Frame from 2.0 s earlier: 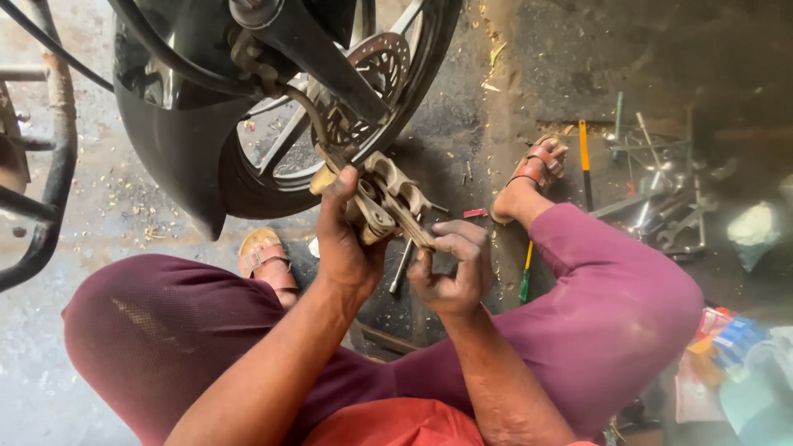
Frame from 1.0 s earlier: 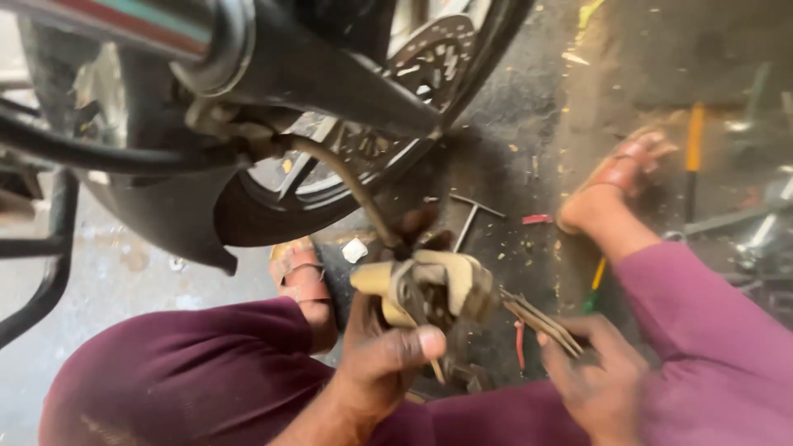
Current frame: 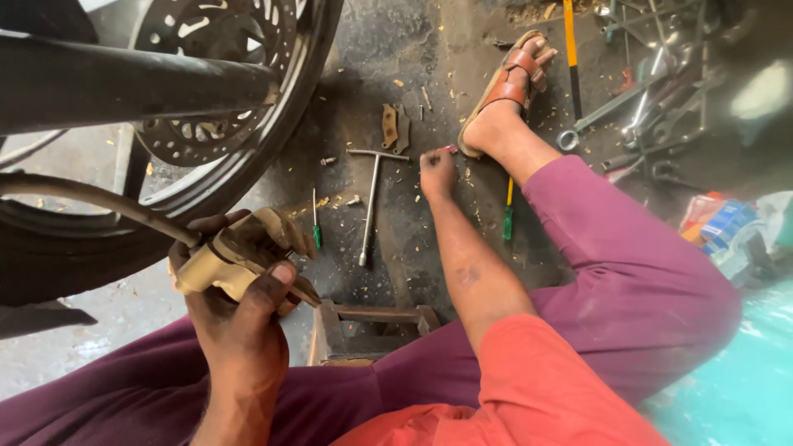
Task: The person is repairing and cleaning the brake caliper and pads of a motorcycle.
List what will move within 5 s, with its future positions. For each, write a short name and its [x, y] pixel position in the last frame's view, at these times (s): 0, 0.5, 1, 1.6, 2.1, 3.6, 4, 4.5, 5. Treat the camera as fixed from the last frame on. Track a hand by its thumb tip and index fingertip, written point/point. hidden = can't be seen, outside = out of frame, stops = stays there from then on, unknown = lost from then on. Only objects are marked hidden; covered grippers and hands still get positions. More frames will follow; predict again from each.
metal brake caliper: [245, 258] [237, 262] [288, 269] [224, 352] [219, 362] [170, 290] [113, 316] [118, 307] [209, 301]
T-handle socket wrench: [373, 196] [375, 206] [428, 265] stops
green-handled flat screwdriver: [316, 223] [316, 223] [361, 258] [444, 322] [300, 413] [253, 281] [262, 293] [274, 310] [288, 329]
left hand: [286, 270]/[221, 221] [274, 272]/[213, 220] [255, 295]/[260, 231] [166, 401]/[240, 267] [158, 410]/[208, 281] [194, 284]/[146, 251] [188, 263]/[177, 236] [149, 279]/[165, 257] [190, 310]/[189, 257]
right hand: [422, 153]/[429, 155] [367, 206]/[379, 205] [330, 218]/[335, 199] [445, 329]/[439, 296] outside/[321, 435] [275, 328]/[275, 303] [207, 338]/[211, 327] [250, 359]/[257, 350] [307, 365]/[305, 346]

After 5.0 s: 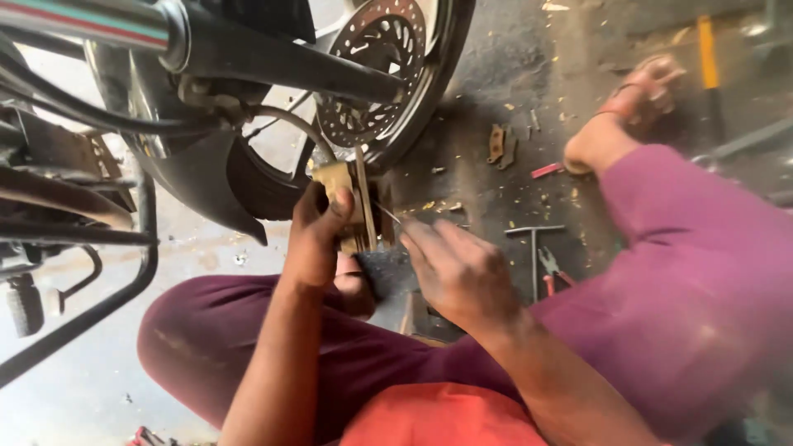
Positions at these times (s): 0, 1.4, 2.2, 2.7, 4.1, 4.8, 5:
metal brake caliper: [353, 201] [343, 203] [356, 205] [348, 206] [345, 229] [347, 233] [329, 220]
green-handled flat screwdriver: [399, 222] [383, 221] [502, 224] [486, 227] [480, 267] [456, 204] [460, 218]
left hand: [343, 192]/[347, 176] [334, 222]/[335, 179] [292, 216]/[358, 170] [293, 215]/[354, 170] [298, 241]/[343, 190] [305, 236]/[370, 211] [285, 221]/[360, 190]
right hand: [407, 241]/[408, 224] [391, 243]/[394, 226] [521, 236]/[527, 237] [500, 234]/[512, 221] [456, 257]/[452, 219] [469, 213]/[475, 204] [486, 204]/[474, 195]

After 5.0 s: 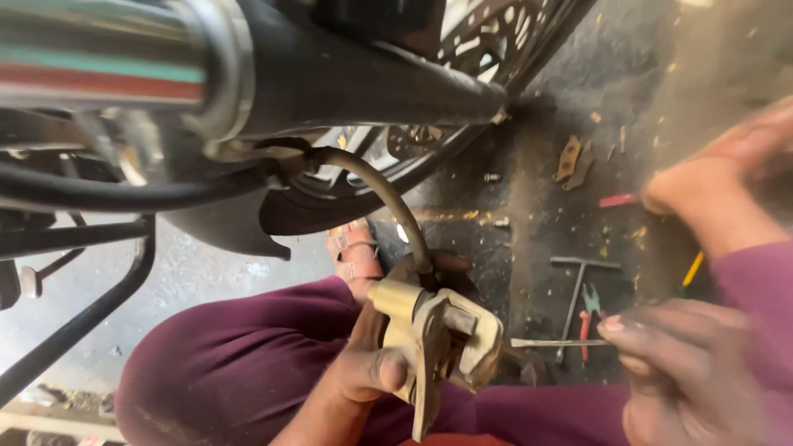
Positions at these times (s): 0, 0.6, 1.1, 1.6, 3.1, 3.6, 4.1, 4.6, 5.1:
metal brake caliper: [434, 341] [442, 349] [432, 347] [458, 284] [429, 322] [427, 327] [425, 307] [416, 314] [407, 319]
green-handled flat screwdriver: [589, 343] [568, 325] [556, 327] hidden outside [615, 427] outside [535, 440] [525, 433]
left hand: [393, 371]/[456, 271] [408, 380]/[453, 252] [404, 385]/[448, 243] [444, 305]/[449, 239] [361, 335]/[436, 275] [341, 320]/[426, 275] [360, 309]/[424, 251] [323, 306]/[400, 266] [319, 313]/[423, 269]
right hand: [626, 331]/[620, 327] [600, 339]/[569, 317] [582, 332]/[552, 328] [567, 359]/[553, 337] [591, 411]/[598, 394] [615, 391]/[615, 383] outside outside/[546, 437] [544, 437]/[545, 429]

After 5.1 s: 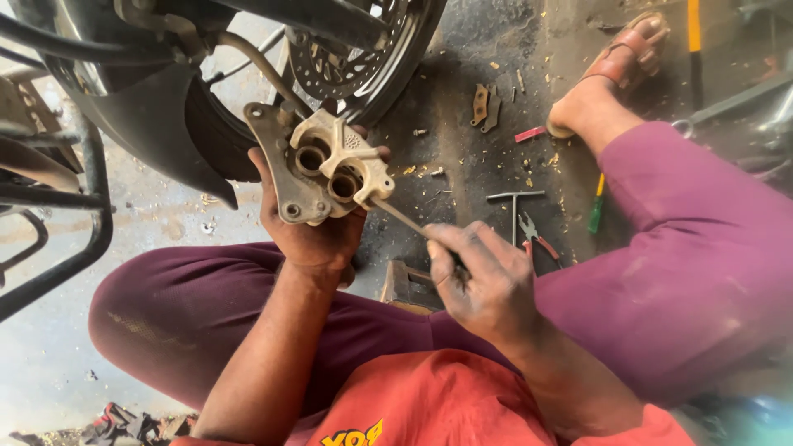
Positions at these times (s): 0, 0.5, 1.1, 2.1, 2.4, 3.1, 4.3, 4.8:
metal brake caliper: [322, 164] [324, 164] [322, 159] [313, 163] [302, 162] [318, 153] [339, 158] [337, 158]
green-handled flat screwdriver: [424, 233] [423, 230] [422, 224] [406, 216] [396, 211] [407, 214] [421, 206] [415, 219]
left hand: [247, 156]/[326, 114] [251, 153]/[329, 113] [255, 158]/[322, 113] [266, 152]/[296, 108] [258, 151]/[305, 114] [266, 143]/[288, 105] [275, 133]/[321, 113] [272, 132]/[309, 113]
right hand: [440, 237]/[436, 223] [440, 241]/[438, 223] [430, 238]/[430, 219] [431, 247]/[419, 218] [414, 245]/[407, 215] [437, 241]/[424, 209] stops

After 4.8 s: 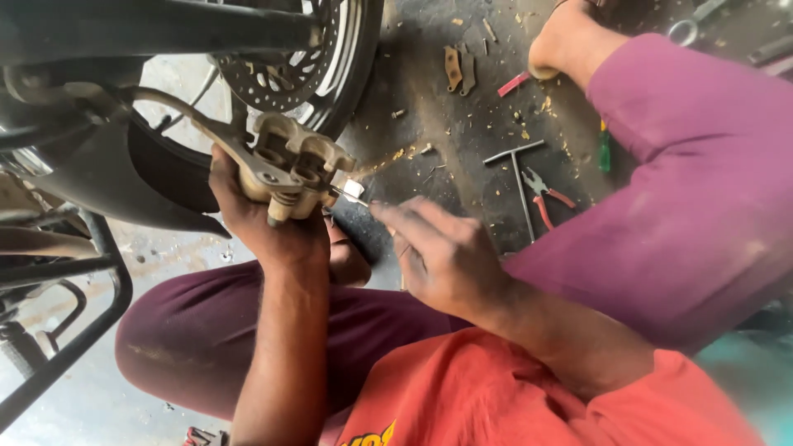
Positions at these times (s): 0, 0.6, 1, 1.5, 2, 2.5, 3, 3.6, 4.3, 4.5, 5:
metal brake caliper: [285, 166] [283, 166] [282, 164] [291, 169] [291, 168] [310, 181] [294, 189] [300, 182] [294, 184] [295, 183] [289, 188]
green-handled flat screwdriver: [365, 204] [373, 193] [372, 184] [423, 133] [452, 154] [340, 197] [376, 234] [332, 207] [330, 202] [334, 195] [323, 207]
left hand: [212, 158]/[243, 130] [212, 158]/[241, 127] [211, 158]/[242, 128] [220, 161]/[255, 124] [211, 159]/[272, 122] [246, 186]/[271, 145] [203, 189]/[264, 122] [218, 186]/[268, 125] [230, 191]/[263, 126] [233, 189]/[267, 125] [209, 184]/[265, 119]
right hand: [397, 222]/[376, 195] [402, 214]/[381, 189] [410, 202]/[390, 176] [453, 147]/[437, 127] [483, 159]/[474, 140] [383, 227]/[352, 191] [418, 250]/[388, 226] [372, 245]/[340, 209] [360, 232]/[338, 203] [366, 228]/[344, 196] [366, 236]/[332, 204]

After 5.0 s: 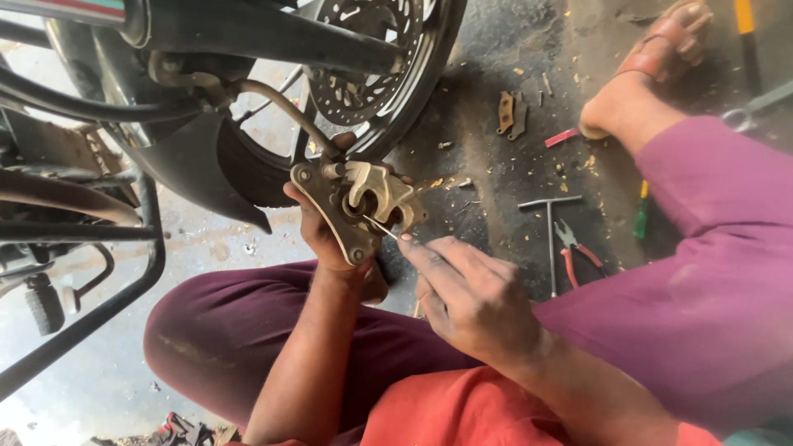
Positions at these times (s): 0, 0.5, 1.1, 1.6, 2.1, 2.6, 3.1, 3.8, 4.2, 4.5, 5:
metal brake caliper: [356, 207] [360, 201] [362, 205] [364, 204] [365, 207] [362, 206] [361, 206] [364, 207] [363, 208] [348, 212] [344, 190]
green-handled flat screwdriver: [395, 237] [379, 233] [377, 235] [376, 232] [404, 232] [404, 243] [407, 246] [402, 241] [405, 251] [461, 219] [488, 186]
left hand: [286, 190]/[347, 138] [290, 179]/[352, 137] [298, 189]/[351, 143] [300, 196]/[350, 146] [303, 197]/[356, 144] [298, 197]/[349, 143] [298, 192]/[349, 141] [296, 191]/[356, 141] [292, 193]/[356, 137] [281, 201]/[338, 159] [287, 186]/[367, 129]
right hand: [428, 271]/[407, 237] [414, 267]/[391, 233] [410, 262]/[390, 235] [406, 270]/[385, 232] [431, 261]/[415, 233] [434, 268]/[415, 240] [438, 271]/[416, 244] [434, 269]/[415, 242] [437, 280]/[416, 250] [482, 248]/[468, 220] [511, 204]/[503, 177]

